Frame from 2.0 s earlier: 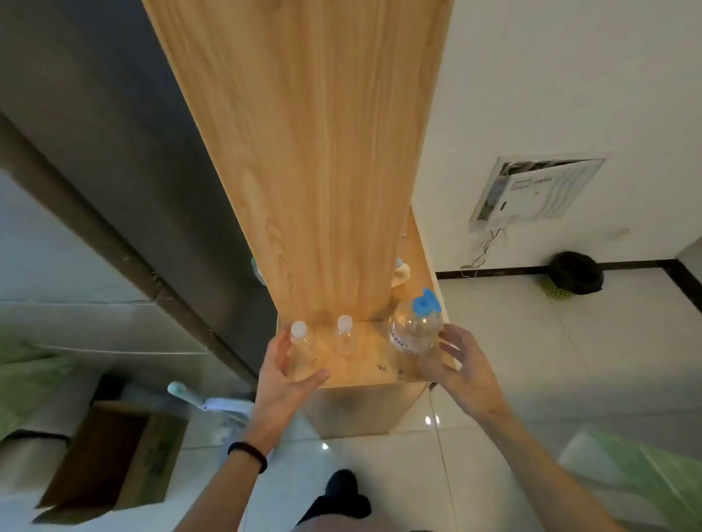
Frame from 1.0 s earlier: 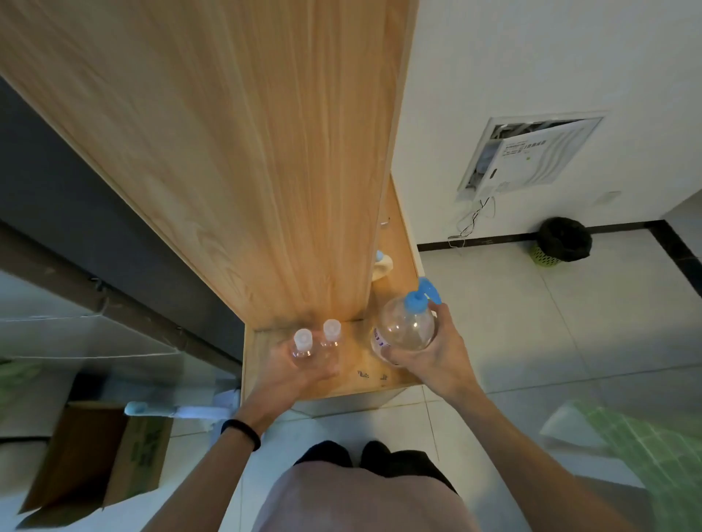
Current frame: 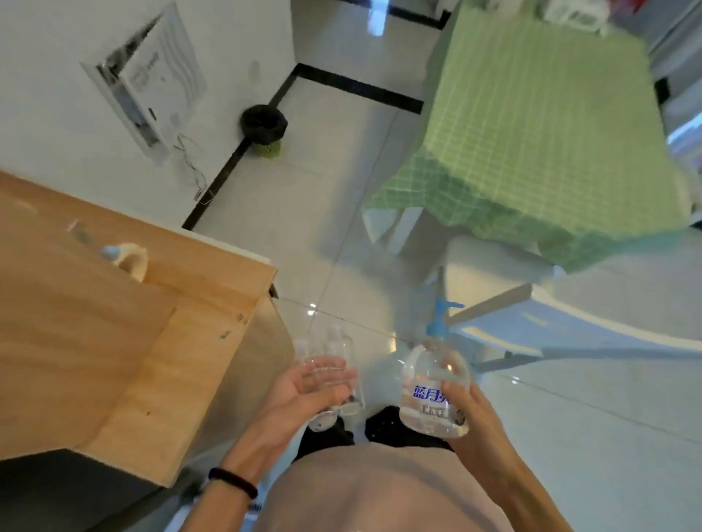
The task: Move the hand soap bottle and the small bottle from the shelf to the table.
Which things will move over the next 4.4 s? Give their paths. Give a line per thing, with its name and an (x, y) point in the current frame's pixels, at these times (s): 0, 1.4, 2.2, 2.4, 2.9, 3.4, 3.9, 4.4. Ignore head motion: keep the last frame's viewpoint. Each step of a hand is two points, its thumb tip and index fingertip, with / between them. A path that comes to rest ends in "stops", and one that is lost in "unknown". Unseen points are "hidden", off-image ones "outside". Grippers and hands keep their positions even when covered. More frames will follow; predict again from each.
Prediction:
clear hand soap bottle with blue pump: (434, 386) outside outside outside outside outside outside outside
small clear plastic bottle: (315, 389) outside outside outside outside outside outside outside
small clear plastic bottle: (343, 373) outside outside outside outside outside outside outside
small translucent white cap: (304, 349) outside outside outside outside outside outside outside
small translucent white cap: (336, 331) outside outside outside outside outside outside outside
left hand: (348, 397)/(341, 367) outside outside outside outside outside outside outside
right hand: (437, 387)/(430, 353) outside outside outside outside outside outside outside

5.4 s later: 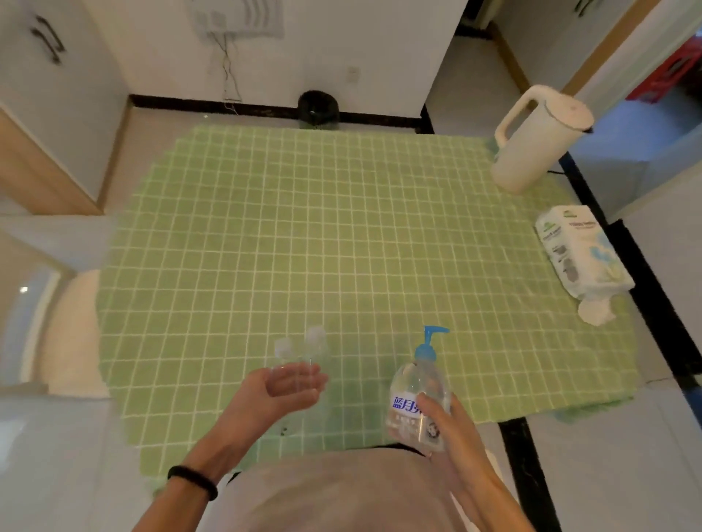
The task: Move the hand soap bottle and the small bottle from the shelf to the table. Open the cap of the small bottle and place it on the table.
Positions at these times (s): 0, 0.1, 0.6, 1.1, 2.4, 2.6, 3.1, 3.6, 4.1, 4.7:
clear hand soap bottle with blue pump: (418, 401) (432, 381) (507, 306) (505, 284) stops
small clear plastic bottle: (286, 386) (311, 376) (434, 312) (444, 299) (479, 345) (480, 348) (485, 352) (482, 349) (464, 341) (420, 301)
small clear plastic bottle: (317, 371) (341, 359) (456, 306) (468, 301) (477, 307) stops
small translucent white cap: (283, 348) (306, 340) (428, 300) (442, 286) (503, 336) (506, 340) (501, 336) (499, 332) (524, 318) (523, 309)
small translucent white cap: (316, 335) (340, 324) (464, 289) (477, 292) (485, 295) stops
left hand: (317, 401)/(317, 371) (343, 386)/(339, 360) (452, 326)/(446, 305) (457, 313)/(456, 292) (489, 362)/(481, 337) (487, 363)/(484, 338) (493, 366)/(485, 344) (491, 361)/(482, 340) (477, 354)/(466, 331) (426, 313)/(423, 293)
right hand: (404, 401)/(416, 379) (422, 382)/(428, 362) (489, 320)/(513, 288) (491, 303)/(514, 267) (498, 343)/(500, 333) (501, 340)/(504, 342) (508, 333)/(516, 316) (497, 335)/(501, 320) (519, 320)/(522, 314) (516, 313)/(523, 299)

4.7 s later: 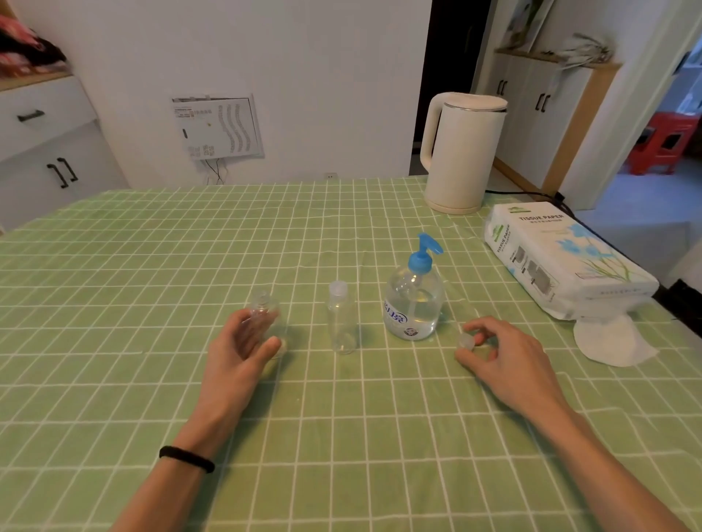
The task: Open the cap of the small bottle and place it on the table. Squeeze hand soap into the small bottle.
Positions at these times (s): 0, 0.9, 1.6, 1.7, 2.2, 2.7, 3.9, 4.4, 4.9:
clear hand soap bottle with blue pump: (414, 299) (414, 299) (414, 299) (414, 299) (414, 299) (414, 299) (420, 321) (412, 349) (416, 347)
small clear plastic bottle: (342, 319) (341, 319) (343, 344) (342, 345) (344, 346) (345, 344) (341, 345) (341, 345) (359, 331)
small translucent white cap: (339, 290) (339, 289) (362, 315) (359, 313) (366, 312) (481, 344) hidden hidden (478, 351)
left hand: (276, 345)/(268, 310) (360, 332)/(333, 299) (364, 364)/(351, 322) (362, 365)/(350, 323) (363, 367)/(351, 323) (361, 371)/(349, 325) (359, 369)/(345, 319) (358, 367)/(337, 334) (373, 349)/(360, 306)
right hand: (454, 349)/(464, 327) (364, 315)/(372, 296) (364, 321)/(358, 289) (374, 319)/(372, 286) (354, 317)/(358, 309) (469, 349)/(469, 333) (387, 316)/(431, 283) (383, 327)/(430, 304) (391, 213)/(380, 254)

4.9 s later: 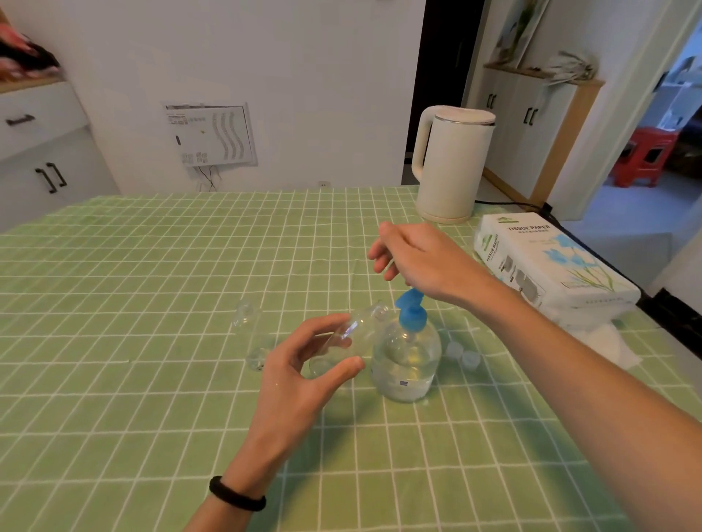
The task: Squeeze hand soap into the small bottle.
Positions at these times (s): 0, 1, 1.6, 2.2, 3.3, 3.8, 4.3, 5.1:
right hand: (382, 222)/(371, 262) (398, 264)/(390, 289) (400, 263)/(391, 287) (401, 263)/(393, 285) (402, 260)/(392, 275) (402, 260)/(384, 273) (401, 247)/(379, 255) (397, 256)/(376, 263)

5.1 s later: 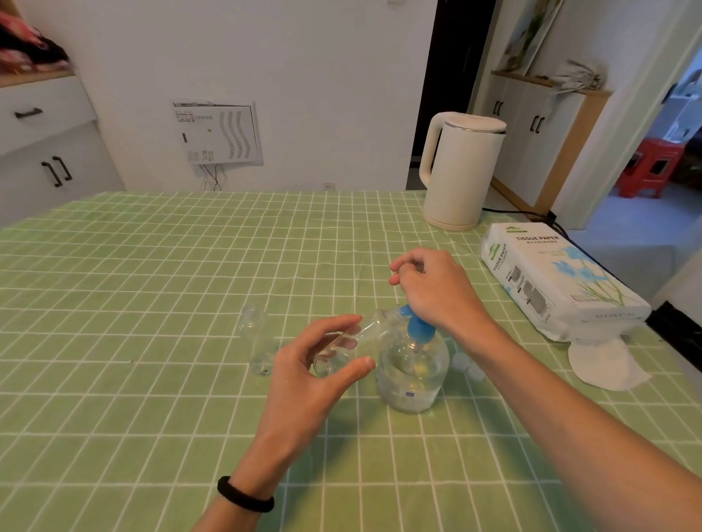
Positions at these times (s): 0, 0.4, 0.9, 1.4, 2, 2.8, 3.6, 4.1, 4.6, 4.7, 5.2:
right hand: (406, 264)/(384, 271) (410, 273)/(385, 278) (410, 270)/(387, 280) (408, 270)/(399, 282) (411, 277)/(388, 290) (409, 278)/(392, 293) (408, 278)/(399, 291) (404, 269)/(392, 285) (406, 274)/(399, 286) (405, 269)/(401, 286) (410, 281)/(401, 291)

